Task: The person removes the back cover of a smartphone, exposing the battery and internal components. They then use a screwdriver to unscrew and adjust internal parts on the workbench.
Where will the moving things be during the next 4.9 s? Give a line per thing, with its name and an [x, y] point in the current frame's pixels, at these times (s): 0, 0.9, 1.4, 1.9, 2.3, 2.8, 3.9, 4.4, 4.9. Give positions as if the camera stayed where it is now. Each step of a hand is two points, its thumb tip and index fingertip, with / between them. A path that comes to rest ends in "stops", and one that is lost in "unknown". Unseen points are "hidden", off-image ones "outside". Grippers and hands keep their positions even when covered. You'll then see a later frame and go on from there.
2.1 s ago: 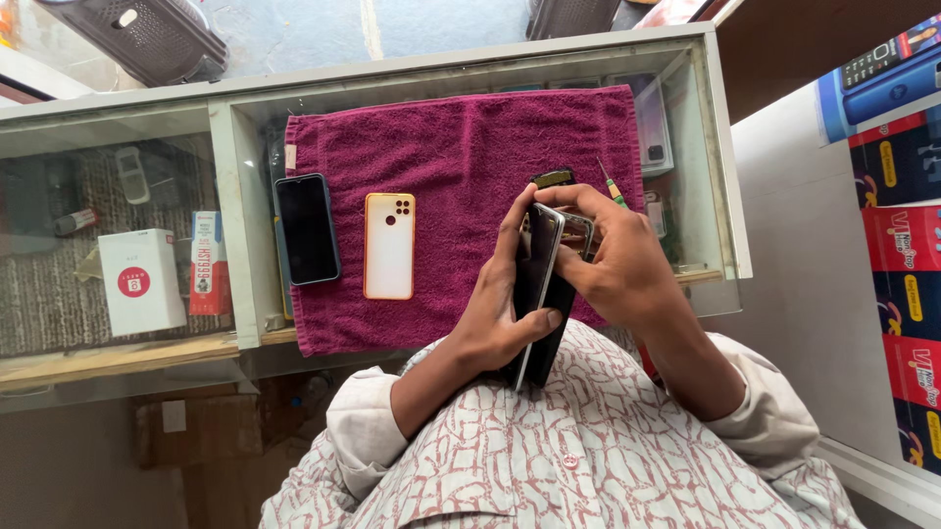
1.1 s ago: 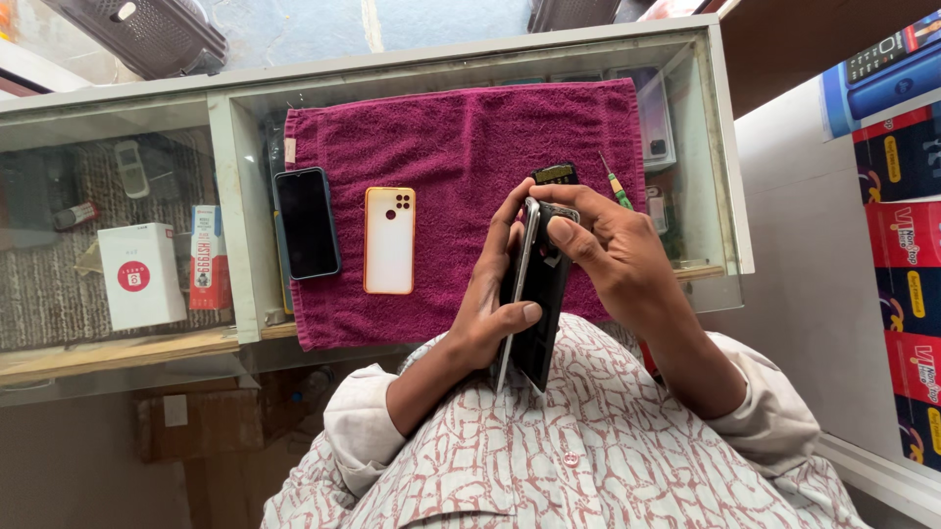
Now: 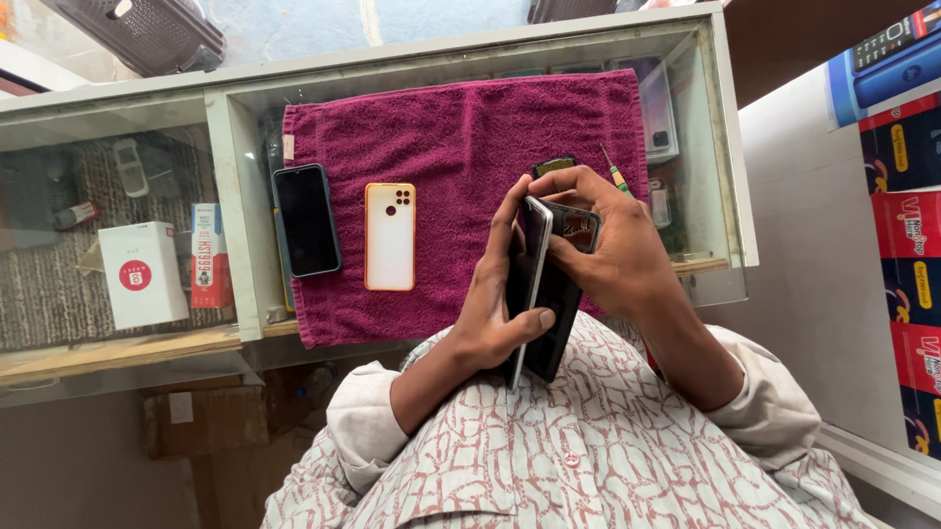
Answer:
smartphone body with battery: [526, 291] [516, 286] [513, 286] [514, 286] [514, 287] [516, 288] [516, 290] [509, 292] [508, 287]
left hand: [549, 311]/[516, 179] [531, 311]/[530, 176] [524, 309]/[530, 177] [524, 309]/[532, 177] [524, 307]/[531, 177] [535, 310]/[527, 179] [530, 310]/[529, 180] [528, 301]/[533, 184] [520, 300]/[534, 189]
right hand: [532, 233]/[531, 185] [541, 259]/[545, 233] [540, 251]/[550, 234] [541, 250]/[554, 239] [543, 249]/[552, 234] [575, 246]/[550, 233] [534, 252]/[530, 240] [547, 255]/[544, 243] [553, 254]/[554, 246]

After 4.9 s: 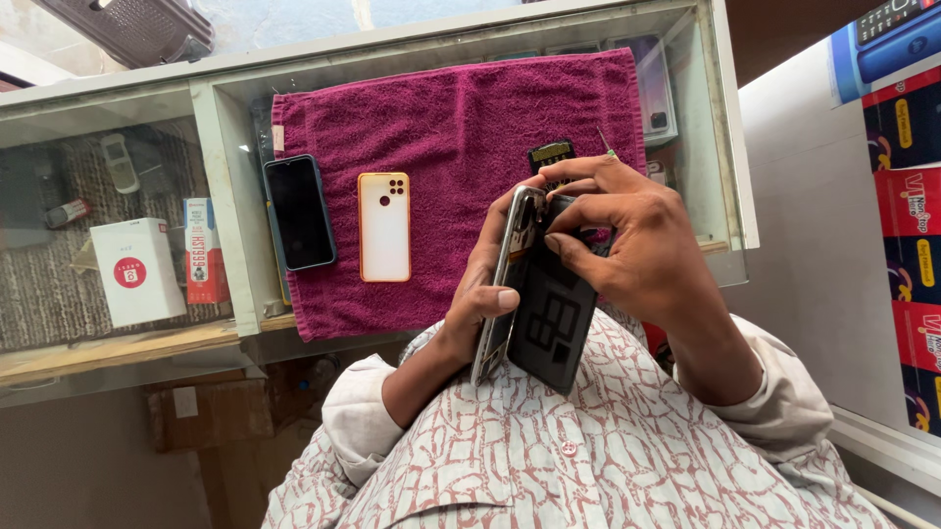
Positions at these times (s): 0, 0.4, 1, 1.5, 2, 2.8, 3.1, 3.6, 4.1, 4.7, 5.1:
smartphone body with battery: [506, 279] [505, 280] [506, 282] [504, 286] [495, 287] [507, 286] [503, 287] [499, 289] [482, 277] [488, 279] [490, 278]
left hand: [517, 293]/[531, 178] [515, 293]/[535, 180] [520, 295]/[539, 183] [521, 303]/[529, 181] [500, 310]/[525, 178] [519, 316]/[525, 178] [515, 311]/[523, 179] [506, 310]/[532, 186] [469, 293]/[506, 179] [489, 288]/[514, 175] [496, 290]/[512, 174]
right hand: [552, 244]/[552, 236] [556, 240]/[558, 236] [559, 242]/[565, 237] [563, 242]/[561, 224] [575, 226]/[559, 186] [538, 248]/[550, 217] [532, 258]/[542, 229] [537, 239]/[528, 220] [571, 228]/[588, 227] [562, 244]/[548, 172] [541, 242]/[548, 239]

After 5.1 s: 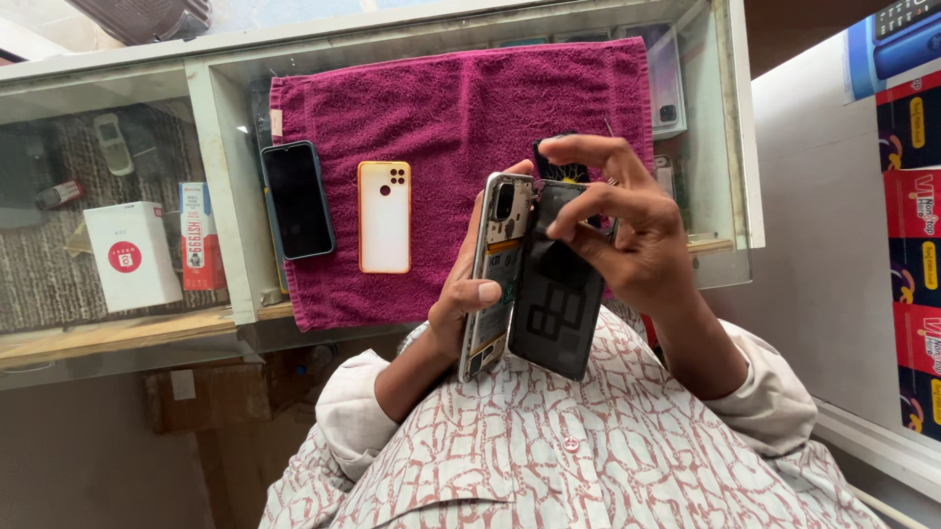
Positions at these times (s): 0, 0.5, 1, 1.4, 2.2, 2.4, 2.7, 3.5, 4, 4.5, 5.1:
smartphone body with battery: [496, 273] [496, 274] [492, 266] [491, 266] [494, 269] [498, 270] [494, 270] [476, 248] [481, 234] [482, 222] [496, 224]
dark phone back cover: [562, 281] [564, 282] [564, 249] [567, 254] [569, 257] [572, 259] [577, 262] [654, 236] [629, 222] [580, 221] [538, 216]
left hand: [502, 287]/[519, 166] [501, 288]/[521, 165] [495, 281]/[504, 169] [475, 276]/[522, 182] [488, 286]/[513, 175] [492, 291]/[520, 180] [477, 285]/[528, 192] [472, 229]/[492, 178] [450, 192]/[491, 176] [470, 191]/[480, 183] [530, 207]/[511, 186]
right hand: [548, 237]/[555, 234] [570, 234]/[566, 161] [573, 226]/[581, 181] [563, 232]/[568, 211] [563, 226]/[560, 218] [558, 215]/[557, 211] [564, 215]/[564, 208] [648, 183]/[648, 173] [631, 178]/[630, 165] [574, 184]/[594, 154] [535, 186]/[545, 156]

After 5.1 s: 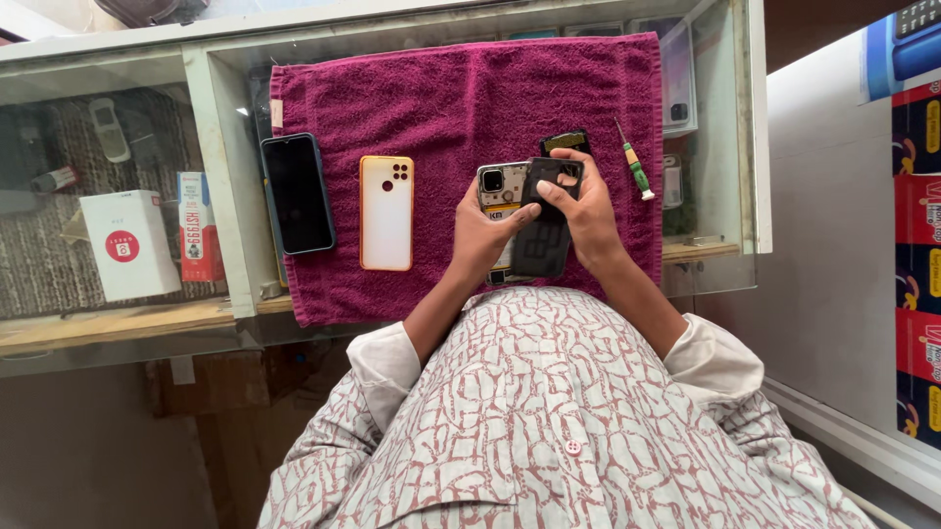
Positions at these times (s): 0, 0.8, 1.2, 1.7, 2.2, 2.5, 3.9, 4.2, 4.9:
smartphone body with battery: [503, 223] [498, 226] [461, 214] [457, 216] [464, 220] [467, 220] [524, 218] [516, 230] [505, 237]
dark phone back cover: [547, 217] [545, 220] [539, 196] [520, 186] [536, 188] stops
left hand: [538, 207]/[518, 184] [521, 208]/[509, 189] [461, 189]/[455, 174] [441, 189]/[445, 171] [446, 194]/[458, 177] [438, 189]/[468, 180] [498, 212]/[519, 159] [482, 224]/[521, 164] [458, 242]/[524, 162]
right hand: [543, 185]/[554, 155] [541, 213]/[553, 167] [535, 193]/[552, 143] [538, 188]/[553, 143] [564, 190]/[569, 169] [547, 199]/[570, 166] [575, 248]/[566, 287] [565, 258]/[553, 289] [553, 271]/[544, 299]

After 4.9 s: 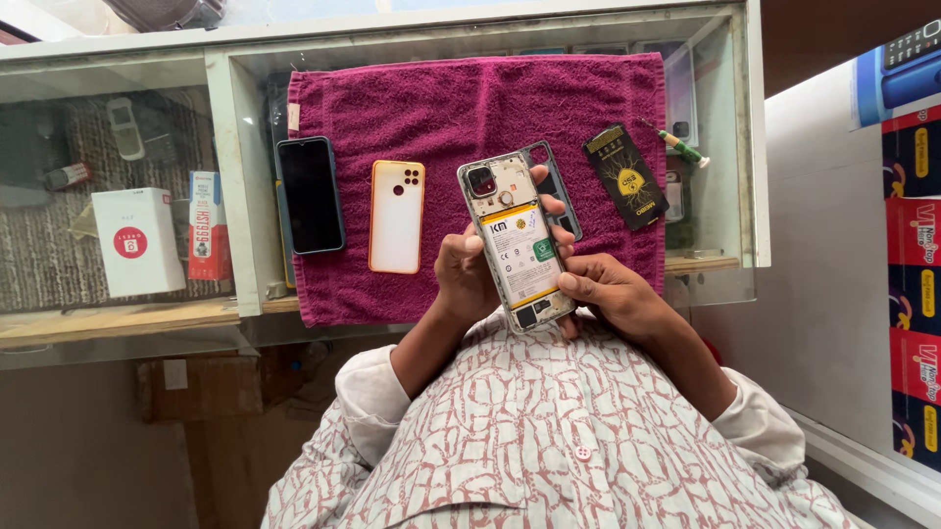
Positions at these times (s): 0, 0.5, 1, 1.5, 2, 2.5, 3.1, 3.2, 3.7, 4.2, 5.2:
smartphone body with battery: [518, 241] [514, 233] [514, 228] [498, 231] [476, 243] [484, 234] [519, 227] [524, 225] [525, 216] [535, 212] [529, 218]
dark phone back cover: [554, 191] [554, 191] [554, 191] [554, 191] [543, 197] [528, 160] [549, 150] stops
small green screwdriver: [678, 144] [678, 144] [678, 144] [678, 144] [678, 144] [678, 144] [678, 144] [678, 144] [678, 144] [678, 144] [715, 254]
left hand: [474, 243]/[540, 167] [471, 229]/[535, 165] [468, 217]/[537, 167] [457, 193]/[514, 172] [452, 224]/[479, 217] [459, 228]/[480, 227] [487, 226]/[518, 225] [482, 231]/[509, 233] [515, 249]/[490, 191] [513, 241]/[490, 186] [511, 247]/[483, 192]
right hand: [563, 276]/[553, 304] [561, 268]/[540, 289] [557, 265]/[540, 285] [549, 249]/[534, 250] [531, 245]/[572, 187] [553, 199]/[556, 146] [534, 261]/[533, 222] [541, 258]/[536, 221] [540, 249]/[551, 195] [557, 243]/[573, 195] [639, 217]/[641, 208]

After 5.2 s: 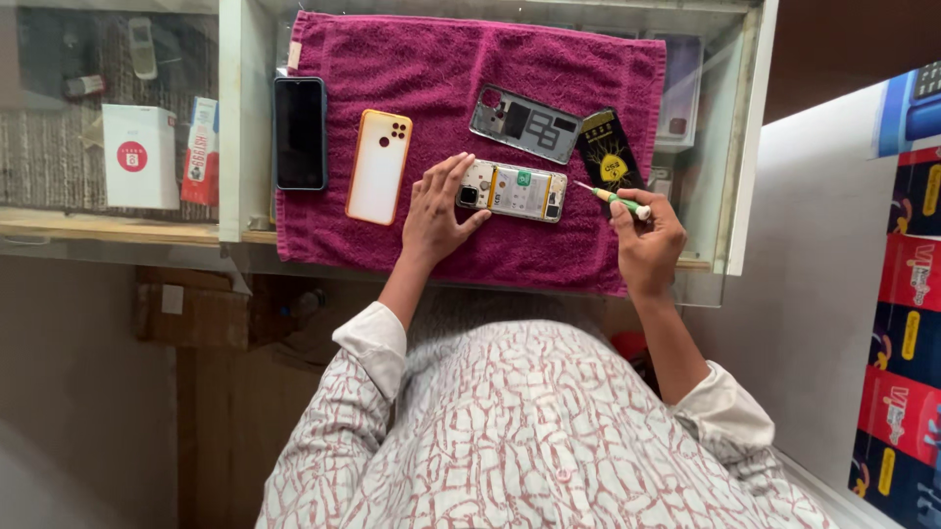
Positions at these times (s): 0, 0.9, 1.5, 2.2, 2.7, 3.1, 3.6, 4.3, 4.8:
smartphone body with battery: [512, 190] [529, 180] [534, 187] stops
small green screwdriver: [615, 198] [611, 169] [615, 135] [602, 156] [590, 158] [594, 152] [593, 152] [604, 145] [605, 151]
left hand: [489, 216]/[468, 155] [505, 206]/[485, 148] [511, 213]/[487, 148] stops
right hand: [617, 202]/[622, 193] [610, 166]/[621, 161] [581, 174]/[601, 166] [598, 172]/[610, 168] [593, 175]/[598, 168] [587, 174]/[604, 167] [589, 169]/[605, 170] [593, 163]/[609, 159] [593, 165]/[610, 162]

